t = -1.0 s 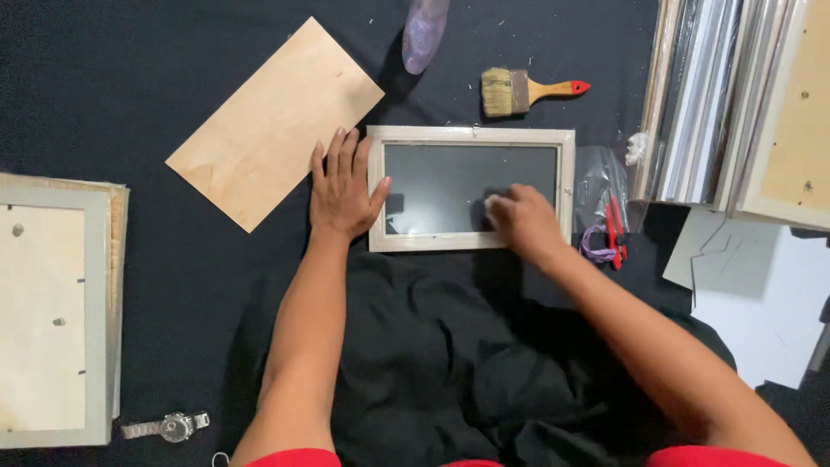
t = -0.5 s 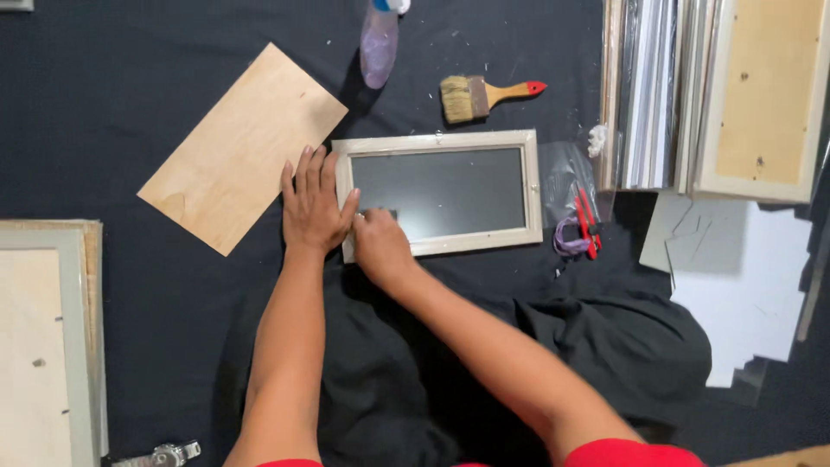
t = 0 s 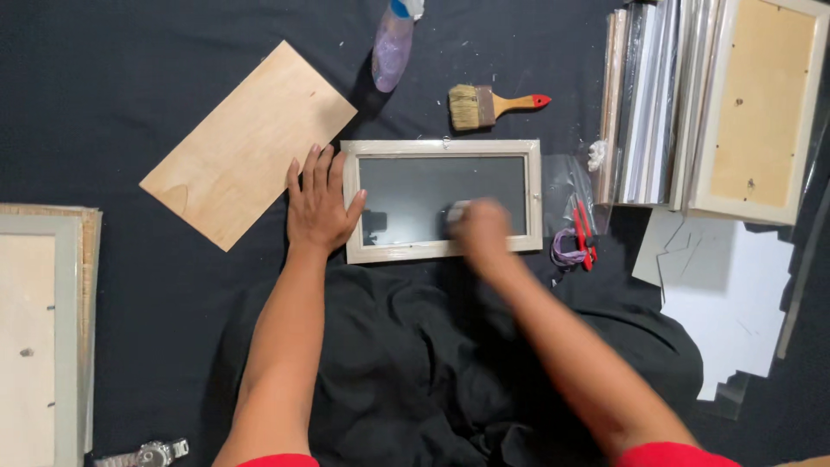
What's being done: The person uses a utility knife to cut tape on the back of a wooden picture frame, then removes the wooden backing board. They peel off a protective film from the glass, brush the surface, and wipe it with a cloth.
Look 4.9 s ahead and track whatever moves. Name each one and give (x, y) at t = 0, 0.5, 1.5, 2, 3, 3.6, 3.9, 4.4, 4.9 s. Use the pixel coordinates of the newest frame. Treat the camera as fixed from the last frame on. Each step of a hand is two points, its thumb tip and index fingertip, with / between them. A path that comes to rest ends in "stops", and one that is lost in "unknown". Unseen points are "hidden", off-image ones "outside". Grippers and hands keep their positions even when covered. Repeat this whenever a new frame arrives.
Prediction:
small white wiping cloth: (456, 211) (492, 201) (409, 169) (506, 172) (508, 222) (544, 153) (566, 127) (566, 110) (567, 93)
paintbrush with red-tipped wooden handle: (488, 105) (488, 105) (488, 105) (488, 105) (488, 105) (488, 105) (488, 105) (489, 106) (486, 145)
right hand: (464, 226)/(467, 226) (501, 205)/(502, 204) (420, 178)/(418, 178) (514, 181)/(514, 179) (514, 222)/(518, 222) (549, 154)/(550, 150) (574, 143)/(602, 125) (519, 109)/(521, 100) (529, 177)/(538, 162)

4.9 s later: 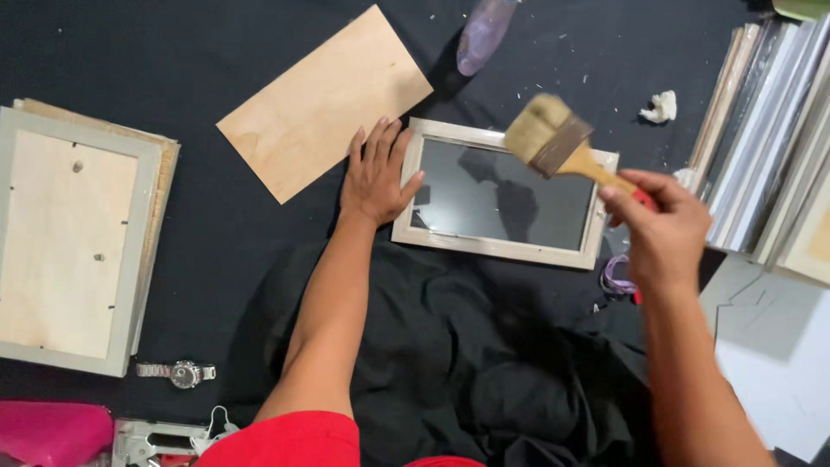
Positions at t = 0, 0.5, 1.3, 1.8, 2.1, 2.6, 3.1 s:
paintbrush with red-tipped wooden handle: (568, 148) (461, 209) (588, 216) (619, 206) (506, 191) (491, 185) (631, 233)
right hand: (603, 190)/(616, 177) (480, 216)/(484, 207) (583, 214)/(577, 209) (625, 204)/(618, 199) (511, 200)/(508, 192) (496, 200)/(489, 190) (621, 212)/(630, 221)

